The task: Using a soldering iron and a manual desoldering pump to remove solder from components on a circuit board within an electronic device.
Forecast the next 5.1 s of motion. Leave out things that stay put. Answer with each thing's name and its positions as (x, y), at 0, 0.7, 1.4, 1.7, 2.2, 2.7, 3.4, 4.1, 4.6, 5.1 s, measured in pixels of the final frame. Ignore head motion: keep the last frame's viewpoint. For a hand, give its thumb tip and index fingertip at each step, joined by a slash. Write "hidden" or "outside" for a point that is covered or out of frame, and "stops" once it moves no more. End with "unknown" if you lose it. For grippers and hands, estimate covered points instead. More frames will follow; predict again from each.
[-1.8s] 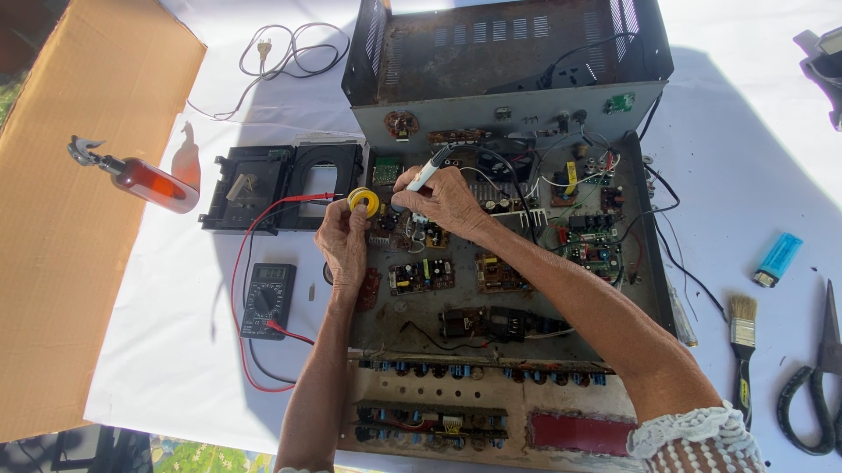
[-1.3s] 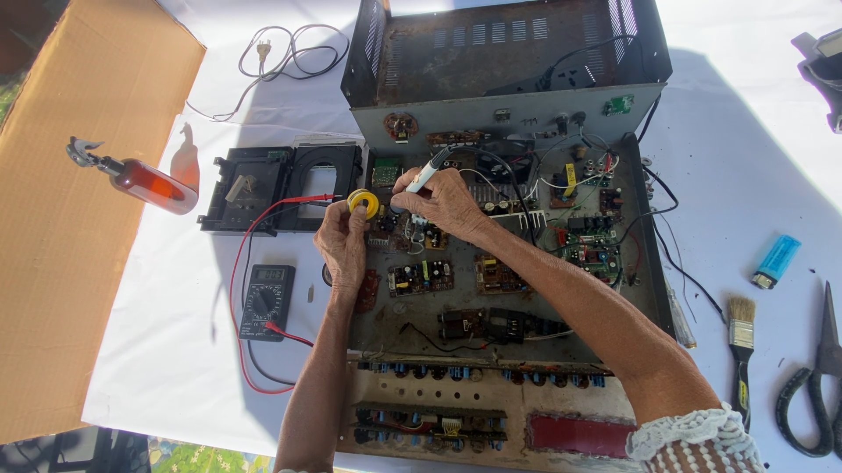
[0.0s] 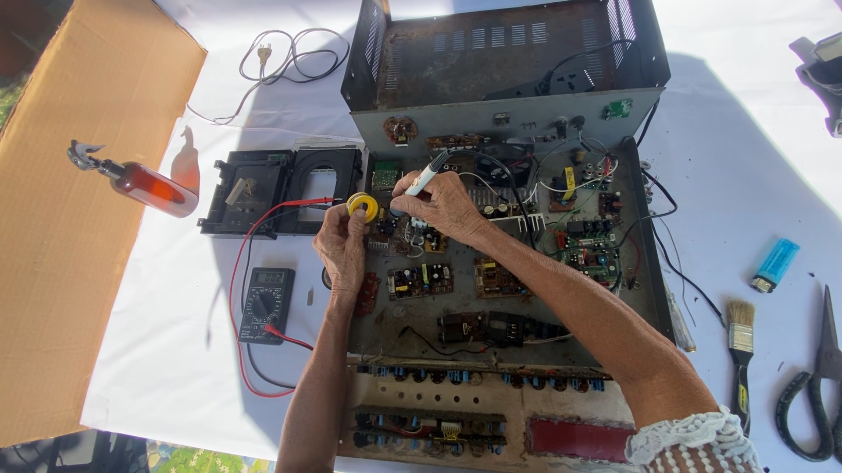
right hand: (394, 199)/(392, 191) (392, 200)/(392, 187) (393, 201)/(393, 190) (394, 199)/(391, 192) (393, 198)/(392, 191) (394, 198)/(392, 192) (395, 196)/(392, 190) (396, 197)/(395, 192) (408, 180)/(406, 182) (410, 177)/(413, 181)

